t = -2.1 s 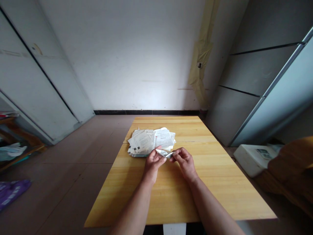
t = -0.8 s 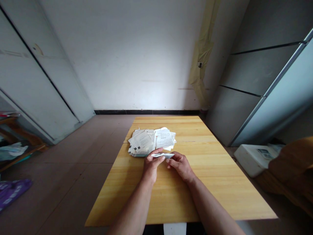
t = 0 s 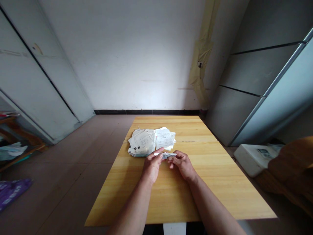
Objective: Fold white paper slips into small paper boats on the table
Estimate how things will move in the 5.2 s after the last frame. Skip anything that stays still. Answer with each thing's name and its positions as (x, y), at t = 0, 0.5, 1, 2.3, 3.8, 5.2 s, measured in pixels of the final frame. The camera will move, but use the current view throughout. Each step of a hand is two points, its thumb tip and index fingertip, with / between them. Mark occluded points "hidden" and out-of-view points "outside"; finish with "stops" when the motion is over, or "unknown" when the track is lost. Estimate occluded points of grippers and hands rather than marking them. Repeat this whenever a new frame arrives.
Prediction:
small folded paper boat: (165, 155) (167, 154) (169, 155) (168, 157) (167, 155) (190, 129)
left hand: (163, 154)/(164, 148) (165, 155)/(165, 157) (167, 156)/(166, 161) (167, 156)/(168, 161) (164, 153)/(166, 152) (169, 160)/(169, 158)
right hand: (169, 158)/(170, 161) (172, 157)/(172, 159) (169, 158)/(169, 160) (171, 156)/(171, 162) (174, 157)/(171, 155) (192, 134)/(190, 129)

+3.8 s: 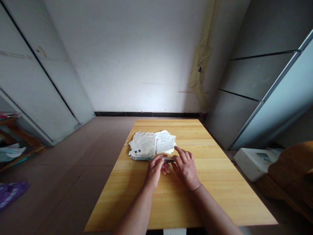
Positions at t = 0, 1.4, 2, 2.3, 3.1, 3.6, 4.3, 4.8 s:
small folded paper boat: (169, 159) (190, 133) (188, 134) (189, 133) (185, 123) stops
left hand: (164, 157)/(167, 156) (169, 164)/(170, 162) (169, 164)/(171, 162) (170, 164)/(171, 162) (169, 164)/(170, 163) (169, 163)/(170, 162) (164, 161)/(166, 160) (163, 161)/(165, 159)
right hand: (175, 160)/(172, 159) (192, 138)/(191, 133) (191, 139)/(190, 136) (190, 138)/(189, 135) (185, 127)/(186, 124) (179, 137)/(176, 133) (167, 148)/(169, 152) (167, 148)/(167, 152)

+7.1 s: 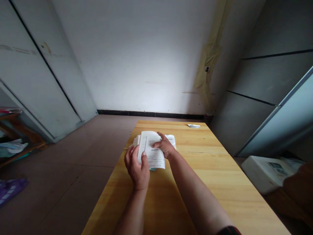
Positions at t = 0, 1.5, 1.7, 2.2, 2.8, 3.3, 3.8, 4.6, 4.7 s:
bunch of printed paper slips: (153, 151) (149, 156) (149, 156) (149, 156) hidden hidden hidden hidden hidden
bunch of printed paper slips: (171, 141) (170, 142) (176, 138) (149, 151) stops
white paper slip with bold heading: (171, 140) (171, 141) (177, 136) (149, 151) (148, 152) (149, 155) (164, 157) (182, 167) (181, 178)
left hand: (142, 153)/(139, 145) (142, 157)/(140, 151) (141, 155)/(140, 151) (139, 154)/(134, 149) (138, 153)/(140, 148) (138, 153)/(141, 150) (140, 154)/(143, 145) (161, 175)/(169, 162) (168, 188)/(179, 174)
right hand: (152, 145)/(155, 133) (174, 136)/(177, 133) (180, 132)/(184, 128) (162, 140)/(162, 134) (150, 160)/(154, 163) (151, 163)/(153, 167) (170, 164)/(166, 166) (192, 177)/(186, 177) (189, 187)/(184, 191)

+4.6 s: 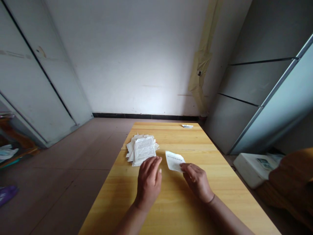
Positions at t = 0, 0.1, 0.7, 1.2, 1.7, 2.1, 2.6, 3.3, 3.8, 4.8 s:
white paper slip with bold heading: (175, 162) (174, 172) (175, 177) (174, 174) stops
left hand: (156, 170)/(163, 158) (162, 182)/(173, 169) (166, 178)/(169, 182) (162, 175)/(167, 164) (166, 177)/(167, 174) (167, 179)/(168, 174) (167, 179)/(167, 173) (167, 179)/(167, 173) (167, 179)/(167, 170) (166, 179)/(167, 170)
right hand: (184, 171)/(179, 172) (181, 180)/(177, 184) (183, 176)/(181, 175) (182, 171)/(179, 165) (180, 168)/(176, 164) (180, 168)/(177, 165) (180, 170)/(177, 167) (180, 171)/(177, 169) (183, 168)/(182, 170) (179, 189)/(174, 185)

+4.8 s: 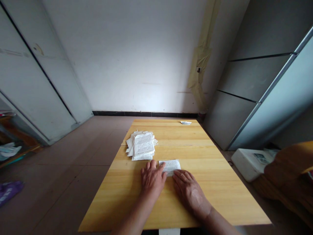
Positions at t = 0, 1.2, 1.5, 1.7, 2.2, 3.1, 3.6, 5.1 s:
white paper slip with bold heading: (169, 167) (169, 169) (170, 170) (170, 170) (171, 189) (172, 205) (172, 195) (171, 194)
left hand: (164, 172)/(165, 164) (163, 179)/(162, 177) (163, 180)/(165, 178) (163, 179)/(168, 177) (176, 228)/(175, 192) (170, 231)/(173, 217) (163, 198)/(166, 205) (163, 201)/(170, 200)
right hand: (176, 181)/(171, 178) (183, 172)/(179, 166) (175, 185)/(171, 180) (173, 191)/(168, 183) (181, 228)/(177, 209) (184, 225)/(177, 224) (182, 199)/(179, 196) (181, 198)/(177, 199)

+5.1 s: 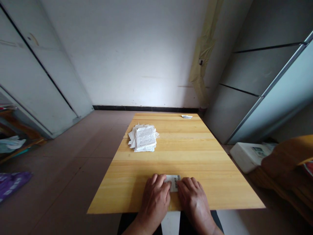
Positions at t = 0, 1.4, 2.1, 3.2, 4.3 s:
left hand: (165, 189)/(172, 187) (165, 186)/(172, 184) (171, 200)/(178, 191) (173, 199)/(178, 185) (165, 187)/(173, 170)
right hand: (181, 186)/(178, 187) (173, 198)/(169, 195) (179, 199)/(173, 194) (182, 196)/(178, 184) (183, 184)/(180, 178)

